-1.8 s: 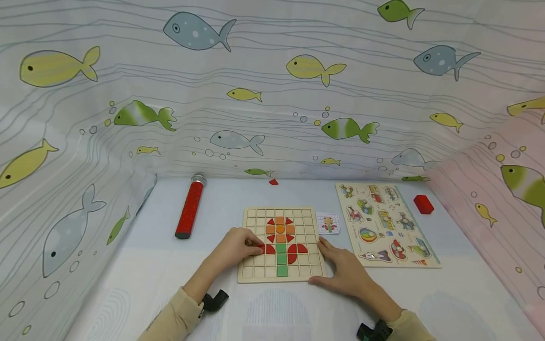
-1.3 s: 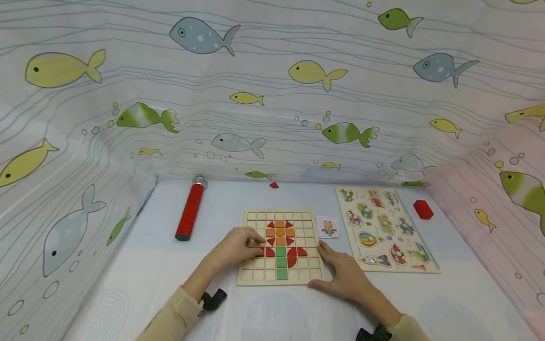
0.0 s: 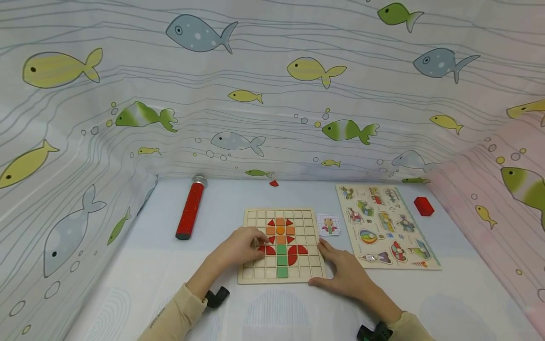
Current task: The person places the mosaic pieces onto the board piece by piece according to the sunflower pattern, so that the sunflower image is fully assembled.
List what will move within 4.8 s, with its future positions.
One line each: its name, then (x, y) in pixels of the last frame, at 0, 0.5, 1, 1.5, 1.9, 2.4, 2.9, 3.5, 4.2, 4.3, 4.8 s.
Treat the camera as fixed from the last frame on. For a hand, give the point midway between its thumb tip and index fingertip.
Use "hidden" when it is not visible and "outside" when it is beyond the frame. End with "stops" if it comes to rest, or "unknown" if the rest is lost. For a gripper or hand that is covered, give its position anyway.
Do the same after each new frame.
red quarter-circle mosaic piece: (274, 184) (274, 184) (274, 184) (274, 183) (274, 182) (277, 183) (276, 183) (279, 187) (278, 186) (279, 185) (277, 211)
left hand: (261, 251) (262, 207) (263, 182) (269, 184) (271, 184) (269, 186) (272, 184) (273, 187) (274, 187) (275, 186) (275, 213)

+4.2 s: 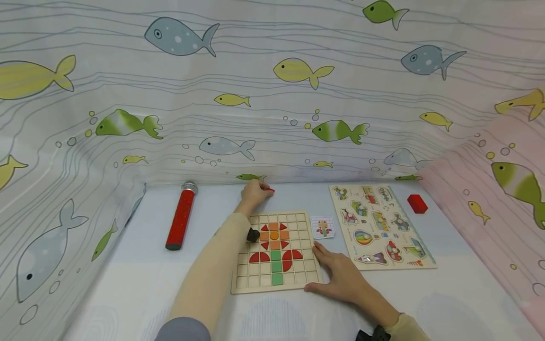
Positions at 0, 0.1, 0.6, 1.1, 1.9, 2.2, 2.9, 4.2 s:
red quarter-circle mosaic piece: (270, 189) (271, 189) (269, 216) (263, 261) (266, 267) stops
left hand: (266, 191) (267, 190) (267, 218) (262, 265) (262, 269) (262, 268) (235, 264) (235, 269)

